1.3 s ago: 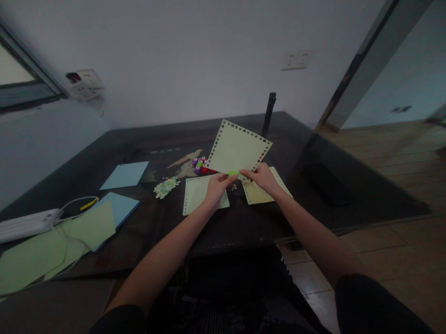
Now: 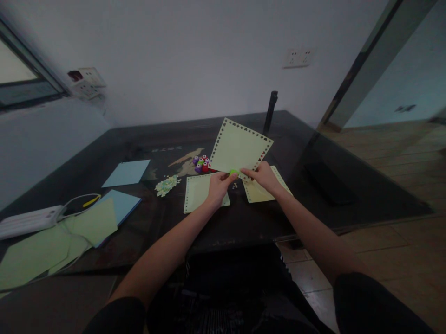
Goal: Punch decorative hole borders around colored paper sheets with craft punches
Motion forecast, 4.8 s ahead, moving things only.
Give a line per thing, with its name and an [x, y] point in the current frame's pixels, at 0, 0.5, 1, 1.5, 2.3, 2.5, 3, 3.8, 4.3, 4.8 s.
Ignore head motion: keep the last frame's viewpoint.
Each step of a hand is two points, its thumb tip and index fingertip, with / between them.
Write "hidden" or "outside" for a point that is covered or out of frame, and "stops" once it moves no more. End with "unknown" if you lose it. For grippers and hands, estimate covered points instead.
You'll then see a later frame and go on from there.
light green punched paper sheet: [239, 148] [238, 150] [240, 150] [242, 148] [242, 148] [243, 147] [279, 126] [276, 143] [272, 149] [263, 157]
green craft punch: [234, 173] [234, 173] [237, 174] [233, 182] [232, 183] [231, 179] [231, 167] [240, 160] stops
left hand: [239, 174]/[237, 177] [239, 174]/[238, 177] [241, 178]/[239, 177] [238, 188]/[240, 178] [229, 190]/[238, 180] [234, 184]/[237, 177] [236, 169]/[237, 164] [242, 162]/[241, 160] [237, 155]/[239, 154] [241, 167]/[240, 168]
right hand: [242, 171]/[242, 172] [243, 171]/[243, 173] [243, 170]/[243, 171] [244, 169]/[244, 169] [245, 169]/[244, 169] [246, 166]/[246, 169] [270, 153]/[271, 156] [278, 162]/[277, 162] [276, 164]/[275, 162] [276, 165]/[274, 167]

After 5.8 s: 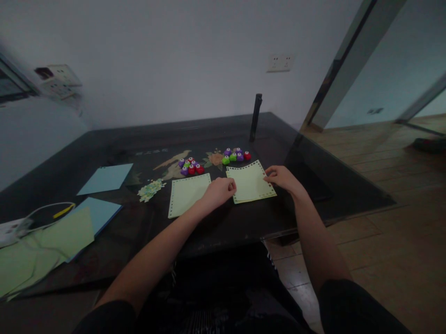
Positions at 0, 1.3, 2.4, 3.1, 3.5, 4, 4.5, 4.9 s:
light green punched paper sheet: [190, 195] [190, 195] [190, 195] [190, 195] [186, 195] [185, 194] [180, 187] [182, 180]
left hand: [234, 191]/[236, 192] [207, 179]/[208, 180] [185, 190]/[183, 180] [185, 190]/[183, 178] [185, 190]/[182, 178] [183, 189]/[181, 174] [181, 180]/[181, 175] [186, 190]/[188, 187]
right hand: [264, 180]/[265, 176] [258, 174]/[258, 171] [206, 184]/[204, 176] [206, 184]/[204, 176] [208, 181]/[205, 175] [207, 177]/[207, 175] [206, 170]/[210, 168] [209, 162]/[213, 162]

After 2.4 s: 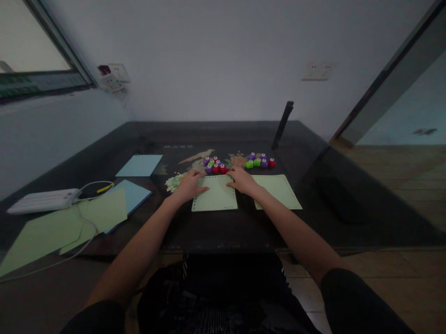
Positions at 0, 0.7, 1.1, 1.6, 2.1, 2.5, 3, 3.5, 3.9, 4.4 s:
light green punched paper sheet: [215, 193] [215, 193] [215, 192] [215, 191] [214, 184] [219, 177] [211, 164] [186, 149] [194, 153] [225, 144]
red craft punch: [223, 169] [223, 169] [223, 169] [223, 169] [223, 169] [223, 169] [223, 169] [223, 169] [223, 168] [247, 175]
left hand: [208, 188]/[206, 177] [207, 188]/[206, 176] [207, 187]/[206, 176] [206, 186]/[205, 172] [206, 177]/[206, 172] [210, 187]/[212, 185] [209, 181]/[206, 180] [199, 169]/[199, 166] [204, 171]/[204, 171] [230, 170]/[230, 173]
right hand: [227, 185]/[226, 177] [228, 185]/[227, 176] [230, 182]/[228, 176] [230, 178]/[230, 176] [231, 172]/[234, 170] [235, 164]/[238, 164] [228, 171]/[231, 174] [225, 169]/[226, 167] [221, 170]/[224, 168] [241, 182]/[242, 172]

